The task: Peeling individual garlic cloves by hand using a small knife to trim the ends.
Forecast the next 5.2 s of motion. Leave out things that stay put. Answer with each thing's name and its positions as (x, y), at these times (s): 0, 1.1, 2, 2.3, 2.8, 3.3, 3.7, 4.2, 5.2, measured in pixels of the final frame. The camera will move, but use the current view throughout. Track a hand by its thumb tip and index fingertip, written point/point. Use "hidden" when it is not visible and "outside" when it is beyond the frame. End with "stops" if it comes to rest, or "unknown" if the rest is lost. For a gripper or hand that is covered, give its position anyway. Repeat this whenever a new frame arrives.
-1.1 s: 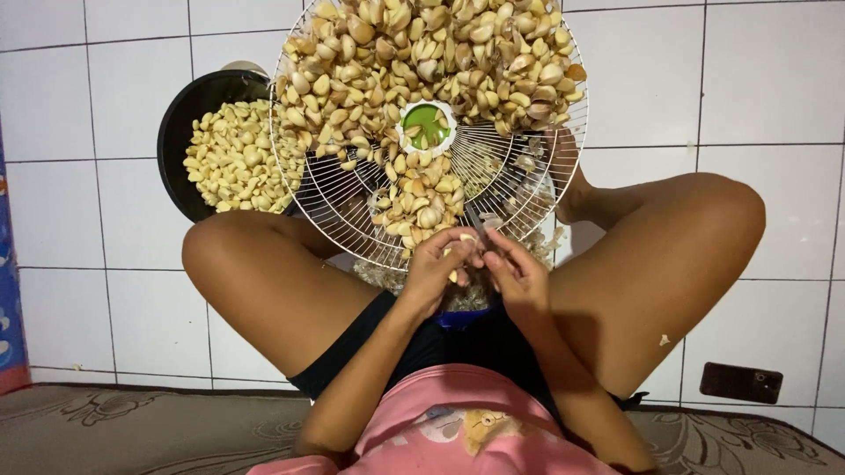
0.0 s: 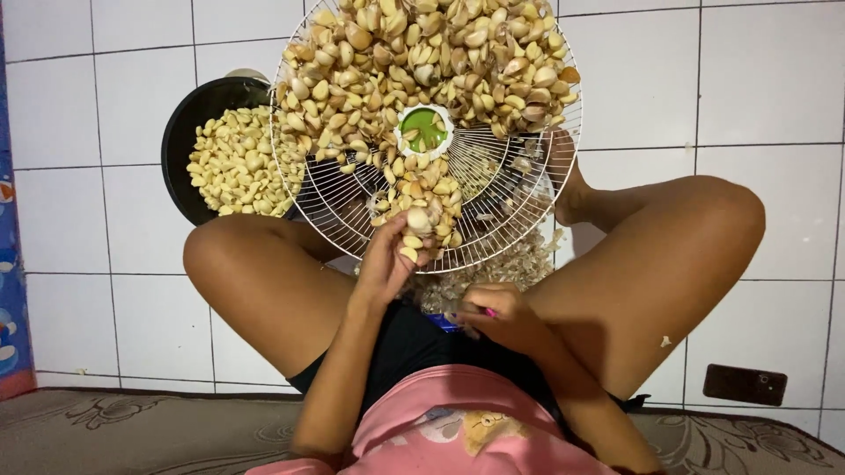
small knife with pink handle: (473, 311) (463, 257) (461, 238) (464, 243) (487, 269) (482, 247) (509, 240) stops
large garlic clove: (419, 219) (440, 240) (448, 232) (449, 235) (459, 234) (467, 248) (472, 241) (471, 243) (481, 245)
peeled garlic cloves: (411, 247) (429, 275) (424, 243) (424, 244) (432, 270) (435, 260) (437, 253) (446, 255) (438, 249)
left hand: (405, 219)/(423, 209) (436, 239)/(442, 224) (454, 235)/(445, 224) (454, 240)/(445, 226) (441, 233)/(458, 224) (453, 246)/(462, 231) (460, 248)/(463, 227) (461, 248)/(471, 226) (467, 249)/(466, 233)
right hand: (451, 315)/(462, 314) (468, 263)/(463, 223) (466, 256)/(465, 226) (467, 252)/(466, 230) (484, 244)/(478, 229) (487, 237)/(487, 219) (486, 242)/(495, 215) (472, 251)/(481, 230) (494, 239)/(484, 235)

